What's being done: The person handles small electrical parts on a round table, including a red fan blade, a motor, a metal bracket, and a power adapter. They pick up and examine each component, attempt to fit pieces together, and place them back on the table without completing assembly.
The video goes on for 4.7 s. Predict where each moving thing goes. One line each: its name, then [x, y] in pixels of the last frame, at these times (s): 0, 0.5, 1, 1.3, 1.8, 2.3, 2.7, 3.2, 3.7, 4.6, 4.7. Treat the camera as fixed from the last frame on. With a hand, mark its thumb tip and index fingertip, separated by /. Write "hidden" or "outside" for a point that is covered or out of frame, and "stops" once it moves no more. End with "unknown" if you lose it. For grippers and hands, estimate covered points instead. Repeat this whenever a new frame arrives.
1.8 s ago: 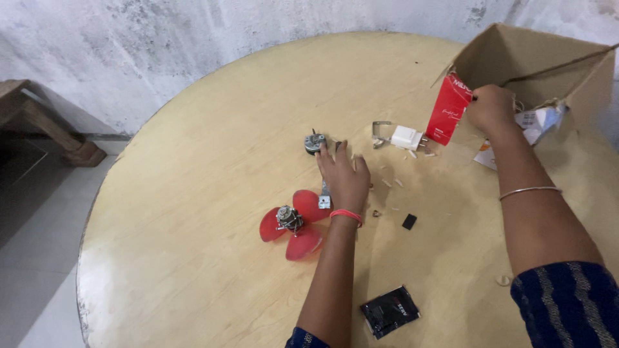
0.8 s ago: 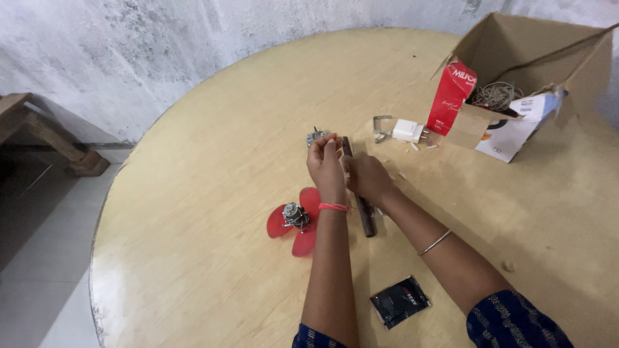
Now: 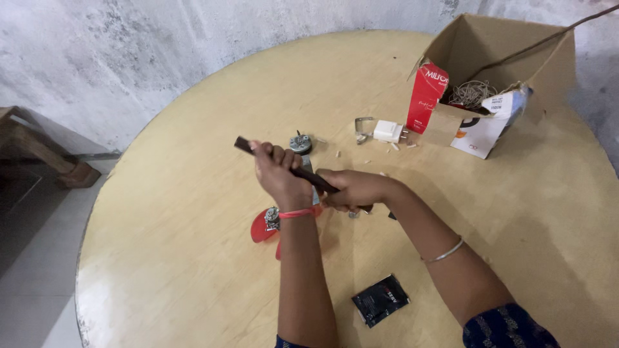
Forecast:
dark brown metal pipe: [304, 174] [320, 175] [330, 175] [335, 168] [330, 171] [322, 164] [320, 163] [331, 166] [332, 175] [354, 155] [344, 146]
left hand: [250, 143]/[271, 154] [248, 151]/[283, 159] [255, 150]/[288, 156] [269, 148]/[296, 149] [255, 152]/[287, 150] [258, 162]/[293, 159] [261, 155]/[299, 157] [264, 147]/[305, 160] [249, 142]/[286, 160] [273, 144]/[289, 150] [297, 141]/[318, 139]
right hand: [332, 204]/[329, 190] [332, 208]/[330, 198] [338, 213]/[334, 201] [342, 206]/[340, 201] [335, 204]/[336, 199] [333, 183]/[337, 175] [331, 190]/[332, 177] [343, 205]/[346, 201] [349, 211]/[349, 206] [390, 164]/[374, 161] [379, 158]/[365, 154]

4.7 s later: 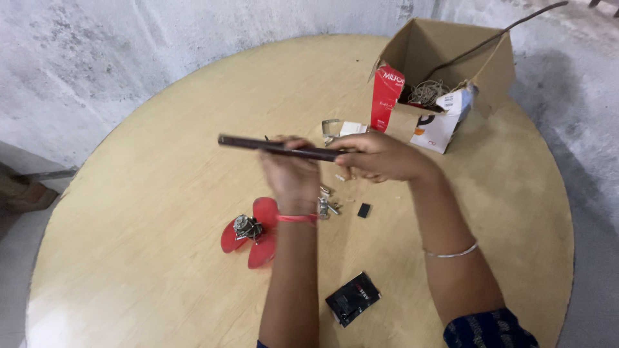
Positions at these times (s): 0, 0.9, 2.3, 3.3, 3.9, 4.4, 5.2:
dark brown metal pipe: [295, 151] [407, 97] [414, 115] stops
small black rectangular block: [364, 210] hidden [361, 216] [334, 160] [330, 144] [332, 142] [360, 114]
left hand: [260, 148]/[281, 145] [397, 167]/[393, 143] [336, 209]/[329, 207] [330, 146]/[323, 141] [331, 155]/[322, 136] [330, 154]/[321, 135] [345, 156]/[336, 133]
right hand: [338, 160]/[326, 157] [417, 106]/[419, 96] [364, 217]/[359, 205] [333, 147]/[332, 147] [328, 144]/[328, 139] [326, 143]/[333, 140] [363, 129]/[361, 109]

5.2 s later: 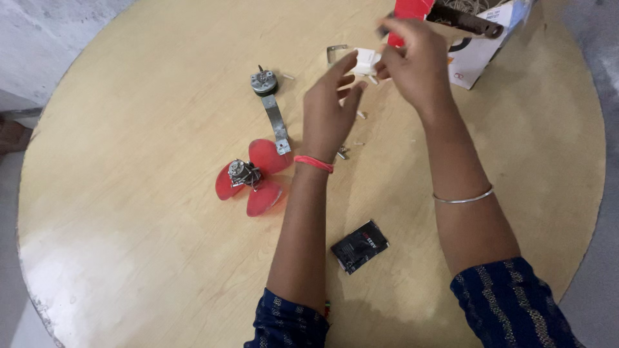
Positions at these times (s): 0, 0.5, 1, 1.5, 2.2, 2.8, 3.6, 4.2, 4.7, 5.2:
short silver metal rod: hidden hidden [330, 129] [338, 91] [347, 69] [346, 66] [352, 70] [347, 65] [350, 67] [353, 69]
left hand: [363, 83]/[354, 51] [357, 99]/[352, 75] [319, 116]/[320, 119] [336, 94]/[336, 91] [335, 65]/[339, 80] [338, 66]/[341, 85] [342, 67]/[340, 85] [344, 69]/[342, 72] [338, 62]/[339, 81] [343, 64]/[337, 72]
right hand: [387, 49]/[386, 21] [414, 55]/[450, 0] [337, 126]/[340, 125] [344, 88]/[345, 89] [357, 67]/[353, 58] [355, 63]/[352, 54] [354, 65]/[352, 58] stops

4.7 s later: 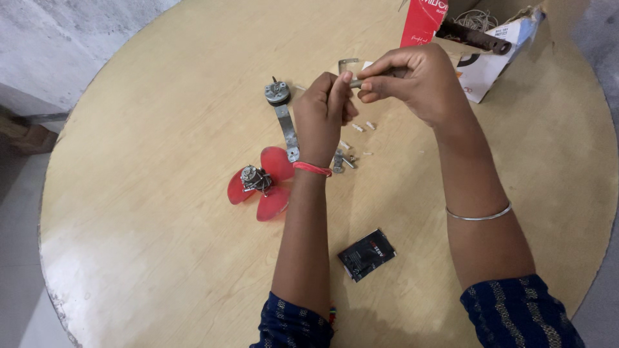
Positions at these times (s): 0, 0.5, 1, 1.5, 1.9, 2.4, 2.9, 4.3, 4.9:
short silver metal rod: [360, 83] [362, 85] [361, 83] [379, 73] [389, 57] hidden hidden hidden hidden
tiny metal clip: hidden hidden hidden hidden hidden hidden hidden [381, 124] [367, 121]
left hand: [350, 76]/[350, 94] [354, 78]/[348, 86] [358, 79]/[352, 81] [355, 78]/[364, 72] [359, 80]/[364, 53] [366, 121]/[356, 98] [368, 134]/[358, 109] [378, 118]/[377, 117] [360, 124]/[362, 118]
right hand: [367, 78]/[365, 71] [364, 79]/[364, 74] [367, 78]/[367, 74] [376, 73]/[372, 67] [398, 54]/[394, 47] [470, 56]/[472, 42] [438, 66]/[449, 36] [385, 131]/[384, 125] [371, 120]/[370, 116]

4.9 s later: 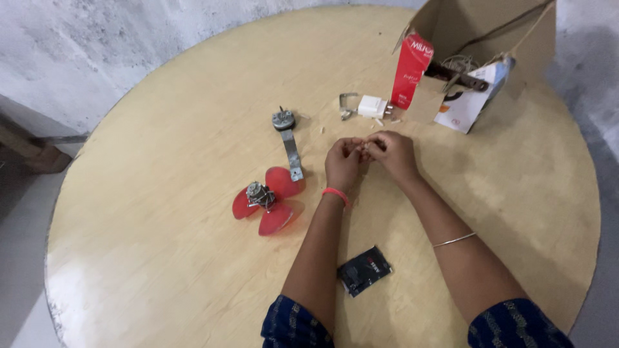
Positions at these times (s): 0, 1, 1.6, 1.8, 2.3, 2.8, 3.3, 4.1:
tiny metal clip: [365, 144] [372, 140] [376, 139] [380, 138] [385, 136] [422, 87] hidden hidden
curved grey metal bracket strip: [291, 155] [291, 155] [291, 155] [291, 155] [291, 155] [291, 155] [291, 155] [301, 163]
left hand: [358, 147]/[360, 141] [366, 145]/[367, 137] [368, 147]/[373, 137] [370, 147]/[375, 136] [382, 148]/[384, 133] [416, 129]/[416, 88] [409, 146]/[413, 116] [277, 105]/[278, 96]
right hand: [368, 143]/[367, 140] [376, 136]/[374, 131] [381, 136]/[378, 131] [387, 134]/[380, 132] [388, 133]/[387, 131] [427, 80]/[429, 75] [452, 77]/[456, 80] [298, 144]/[292, 139]

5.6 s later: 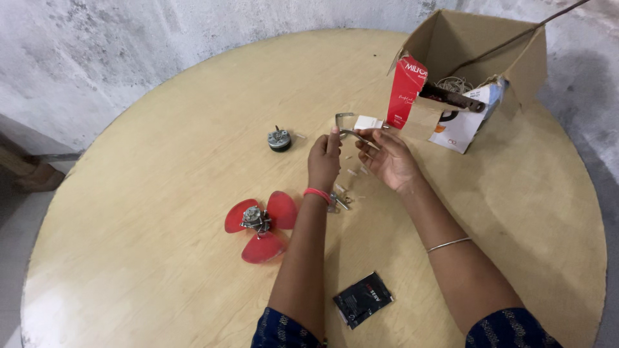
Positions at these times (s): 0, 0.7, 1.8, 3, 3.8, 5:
curved grey metal bracket strip: [356, 134] [377, 149] [362, 153] [345, 140] [345, 152] [338, 162]
left hand: [334, 128]/[340, 147] [382, 159]/[377, 178] [352, 134]/[358, 163] [328, 125]/[359, 130] [349, 139]/[350, 143] [341, 137]/[331, 151]
right hand: [377, 134]/[368, 134] [378, 138]/[375, 128] [377, 145]/[369, 146] [345, 160]/[343, 163] [341, 168]/[338, 174] [349, 170]/[340, 166]

